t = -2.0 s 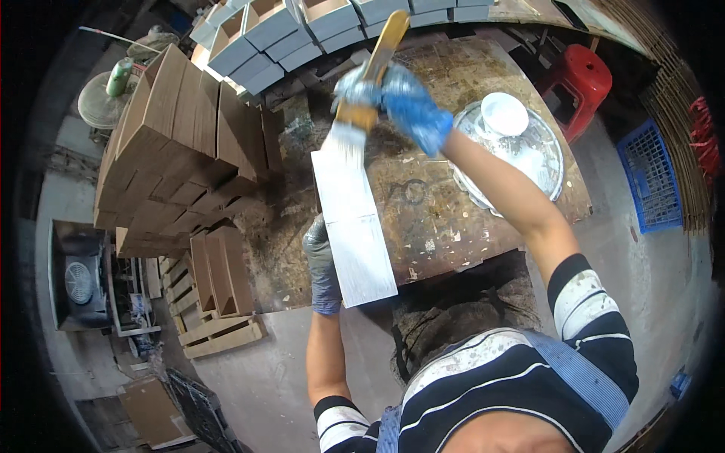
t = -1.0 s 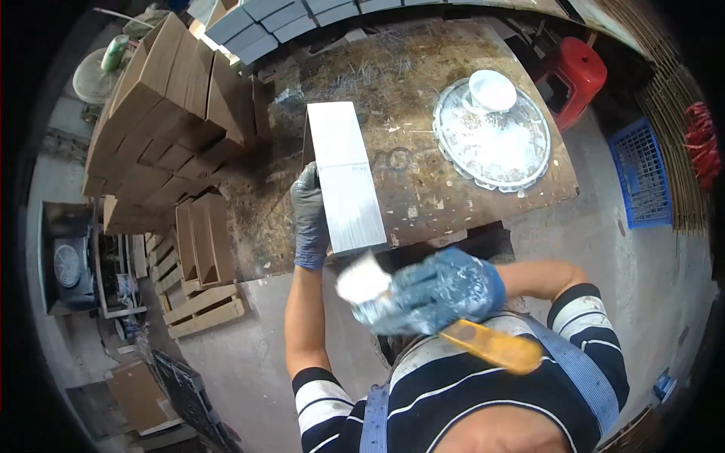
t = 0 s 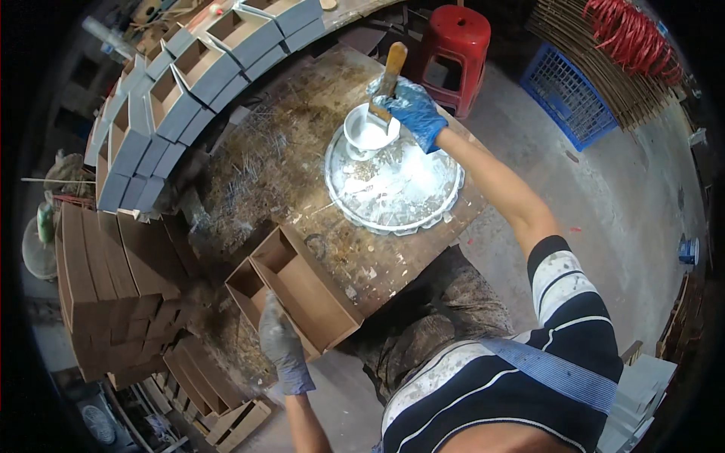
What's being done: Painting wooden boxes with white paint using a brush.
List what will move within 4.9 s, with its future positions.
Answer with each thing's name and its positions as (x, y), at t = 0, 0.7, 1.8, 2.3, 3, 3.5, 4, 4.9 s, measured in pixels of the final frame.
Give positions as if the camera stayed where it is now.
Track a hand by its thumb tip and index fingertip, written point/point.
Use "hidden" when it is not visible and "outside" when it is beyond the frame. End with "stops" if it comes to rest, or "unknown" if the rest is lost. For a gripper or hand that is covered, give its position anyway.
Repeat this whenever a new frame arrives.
paintbrush with yellow wooden handle: (385, 93) (420, 85) (271, 176) (338, 322) (225, 160) (295, 316) (344, 369) (368, 389)
long open wooden box: (306, 288) (303, 290) (293, 291) (284, 291) (288, 296) (286, 290) (281, 279) (279, 278)
long open wooden box: (261, 306) (261, 313) (265, 295) (259, 292) (257, 290) (256, 286) (254, 283) (253, 279)
left hand: (292, 313)/(281, 300) (283, 295)/(271, 299) (275, 293)/(274, 285) (272, 292)/(274, 287) (275, 302)/(274, 292) (272, 295)/(272, 286) (267, 290)/(270, 283) (269, 289)/(272, 282)
right hand: (378, 99)/(376, 90) (410, 87)/(412, 80) (262, 206)/(250, 190) (339, 345)/(310, 333) (215, 174)/(212, 165) (293, 320)/(269, 314) (344, 363)/(316, 374) (362, 388)/(334, 399)

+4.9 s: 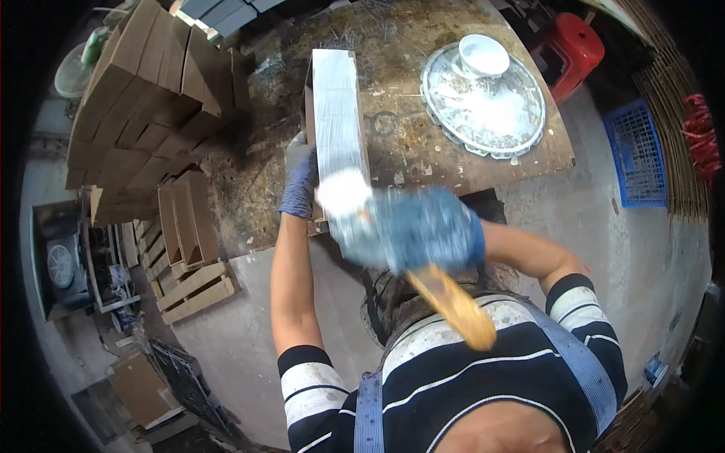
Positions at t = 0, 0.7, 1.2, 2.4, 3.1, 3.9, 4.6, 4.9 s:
paintbrush with yellow wooden handle: (402, 260) (411, 249) (413, 71) (353, 57) outside (399, 164) (388, 50) (415, 235)
long open wooden box: (338, 134) (325, 136) (333, 137) (327, 157) (336, 147) (347, 137) (334, 147) (334, 141)
left hand: (324, 138)/(326, 135) (319, 144)/(322, 140) (319, 143)/(323, 138) (314, 160)/(321, 153) (321, 147)/(325, 138) (326, 138)/(328, 136) stops
right hand: (394, 258)/(359, 255) (408, 270)/(377, 262) (405, 88)/(397, 70) (353, 61)/(345, 44) outside (384, 209)/(357, 183) (378, 68)/(359, 49) (399, 230)/(372, 218)

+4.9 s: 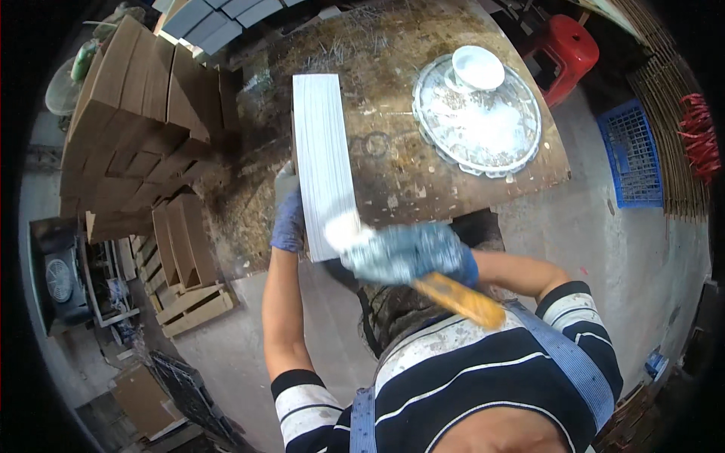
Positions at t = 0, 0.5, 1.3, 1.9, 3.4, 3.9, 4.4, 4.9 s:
paintbrush with yellow wooden handle: (408, 272) (349, 83) (373, 92) (551, 94) (524, 78) (363, 118) (376, 110) (341, 120)
long open wooden box: (324, 165) (338, 161) (334, 159) (340, 198) (334, 194) (313, 208) stops
long open wooden box: (302, 148) (302, 146) (301, 146) (299, 148) (303, 132) (277, 137) stops
left hand: (311, 165)/(313, 159) (315, 159)/(317, 157) (313, 159)/(315, 154) (318, 172)/(308, 164) (316, 157)/(313, 159) (291, 175)/(288, 167) (288, 174)/(285, 167) (287, 173)/(284, 162)
right hand: (392, 267)/(365, 256) (339, 101)/(328, 78) (363, 119)/(340, 87) (535, 105)/(525, 79) (508, 82)/(507, 71) (356, 136)/(352, 107) (364, 128)/(356, 99) (331, 142)/(323, 120)

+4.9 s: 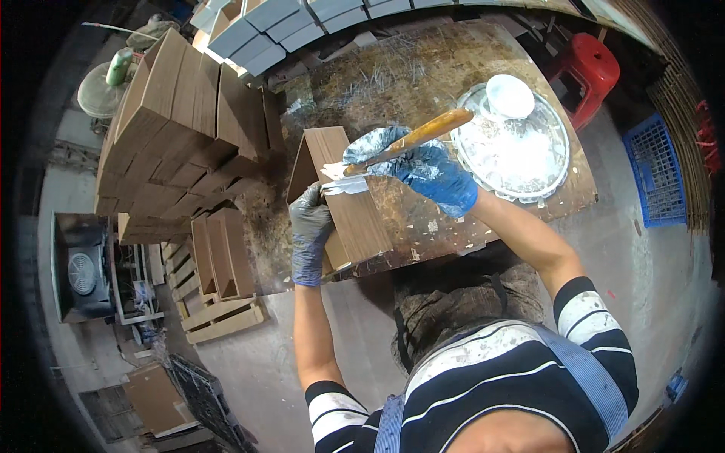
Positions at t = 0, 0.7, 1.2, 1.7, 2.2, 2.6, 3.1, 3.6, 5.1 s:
paintbrush with yellow wooden handle: (393, 149) (384, 151) (371, 187) (350, 70) (338, 84) (375, 190) (369, 72) (359, 145) (441, 215)
long open wooden box: (356, 230) (356, 238) (356, 238) (354, 238) (351, 243) (345, 239) (341, 238) (338, 229) (331, 216)
long open wooden box: (324, 160) (323, 163) (326, 168) (330, 169) (329, 176) (317, 166) (320, 165) (311, 161) (304, 156)
left hand: (337, 195)/(334, 185) (330, 204)/(331, 195) (333, 204)/(333, 199) (335, 207)/(333, 195) (326, 206)/(328, 200) (320, 205)/(319, 197) (308, 199)/(315, 193) (309, 198)/(311, 191) (311, 188)/(312, 181)
right hand: (384, 169)/(376, 148) (377, 167)/(366, 144) (376, 204)/(353, 183) (339, 82)/(336, 70) (329, 84)/(325, 77) (366, 199)/(349, 178) (361, 77)/(357, 68) (353, 156)/(340, 139) (430, 227)/(393, 212)

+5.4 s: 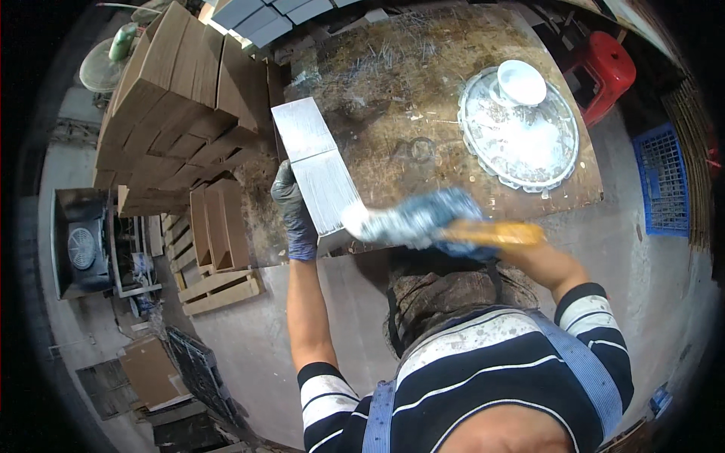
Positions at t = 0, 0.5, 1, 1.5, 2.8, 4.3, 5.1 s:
paintbrush with yellow wooden handle: (436, 229) (450, 252) (418, 261) (453, 154) (431, 278) (361, 135) (418, 281)
long open wooden box: (327, 194) (339, 189) (341, 185) (338, 186) (342, 182) (331, 195) (333, 190)
long open wooden box: (304, 129) (314, 124) (316, 121) (312, 122) (315, 119) (309, 129) (304, 124)
left hand: (303, 165)/(303, 154) (316, 161)/(318, 154) (320, 156)/(321, 150) (313, 158)/(315, 150) (323, 157)/(321, 151) (314, 167)/(313, 158) (305, 162)/(307, 153)
right hand: (419, 223)/(395, 206) (429, 260)/(403, 248) (410, 264)/(386, 252) (448, 160)/(438, 144) (424, 269)/(399, 258) (354, 141)/(339, 121) (408, 276)/(373, 270)

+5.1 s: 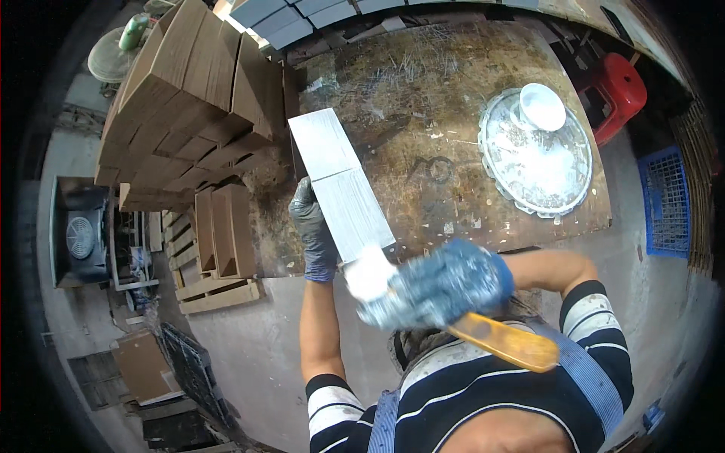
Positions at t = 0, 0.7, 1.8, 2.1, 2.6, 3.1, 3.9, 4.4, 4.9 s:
paintbrush with yellow wooden handle: (442, 315) (371, 52) (601, 169) (576, 91) (561, 90) (600, 111) (372, 204) (362, 307) (329, 134)
long open wooden box: (352, 214) (353, 220) (373, 189) (370, 198) (374, 221) (377, 220) (352, 247) (351, 250) (358, 250)
long open wooden box: (323, 144) (324, 147) (428, 191) stops
left hand: (324, 184)/(326, 175) (325, 186)/(326, 180) (406, 248)/(415, 236) (394, 274)/(384, 255) (398, 301)/(386, 282) (371, 291)/(371, 283) (337, 308)/(354, 289) (346, 315)/(361, 295) (337, 313)/(356, 295)
right hand: (431, 309)/(400, 305) (360, 72)/(352, 57) (599, 166)/(599, 151) (575, 94)/(574, 85) (554, 91)/(554, 85) (593, 105)/(593, 98) (366, 211)/(356, 195) (359, 305)/(338, 298) (321, 153)/(317, 140)

